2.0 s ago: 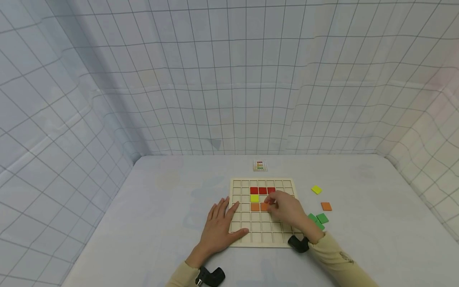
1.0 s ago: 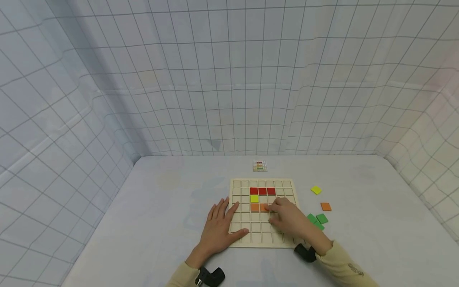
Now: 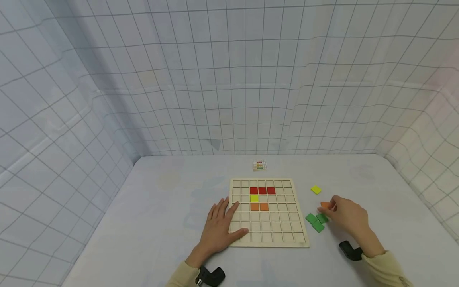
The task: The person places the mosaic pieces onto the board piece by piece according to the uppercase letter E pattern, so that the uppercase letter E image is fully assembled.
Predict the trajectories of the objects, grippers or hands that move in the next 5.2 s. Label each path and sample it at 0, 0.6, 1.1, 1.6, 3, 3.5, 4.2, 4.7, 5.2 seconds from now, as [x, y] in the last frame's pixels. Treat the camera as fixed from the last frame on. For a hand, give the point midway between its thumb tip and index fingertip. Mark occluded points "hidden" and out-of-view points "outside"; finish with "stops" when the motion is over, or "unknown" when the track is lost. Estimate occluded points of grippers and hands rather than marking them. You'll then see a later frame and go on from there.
orange square tile: [326, 206] [322, 205] [312, 204] [308, 204] [274, 205] stops
right hand: [317, 211] [316, 208] [306, 207] [302, 205] [266, 205] [266, 206] [268, 207] [270, 206] [281, 193]

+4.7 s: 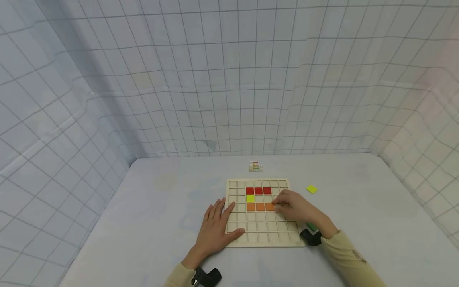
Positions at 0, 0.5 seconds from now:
right hand: [266, 206] [277, 193]

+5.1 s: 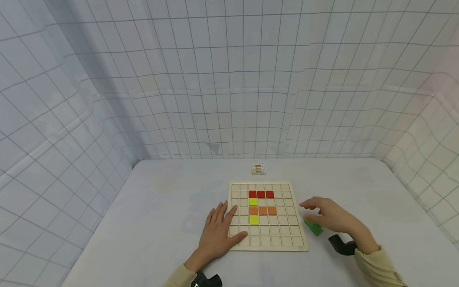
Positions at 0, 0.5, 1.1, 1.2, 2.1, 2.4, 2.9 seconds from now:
green square tile: [320, 220] [320, 220] [320, 214] [320, 215] [314, 210] [301, 208] [264, 227]
right hand: [293, 212] [310, 220] [315, 218] [314, 218] [309, 212] [292, 209] [258, 227]

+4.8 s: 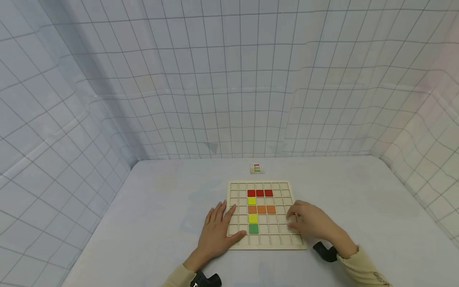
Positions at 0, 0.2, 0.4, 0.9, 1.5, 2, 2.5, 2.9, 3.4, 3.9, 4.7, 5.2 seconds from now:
green square tile: [308, 219] [308, 219] [308, 219] [308, 216] [306, 211] [303, 207] [272, 221] [265, 228] stops
right hand: [280, 223] [294, 222] [298, 222] [302, 218] [299, 214] [296, 208] [266, 221] [259, 229] [258, 229] [259, 231] [285, 227] [302, 228]

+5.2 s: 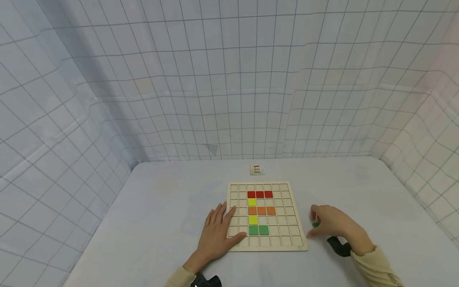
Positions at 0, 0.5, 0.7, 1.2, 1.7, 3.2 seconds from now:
green square tile: [316, 225] [317, 225] [318, 225] [311, 223] [310, 224] [274, 229]
right hand: [302, 229] [310, 228] [311, 228] [302, 226] [300, 225] [267, 229]

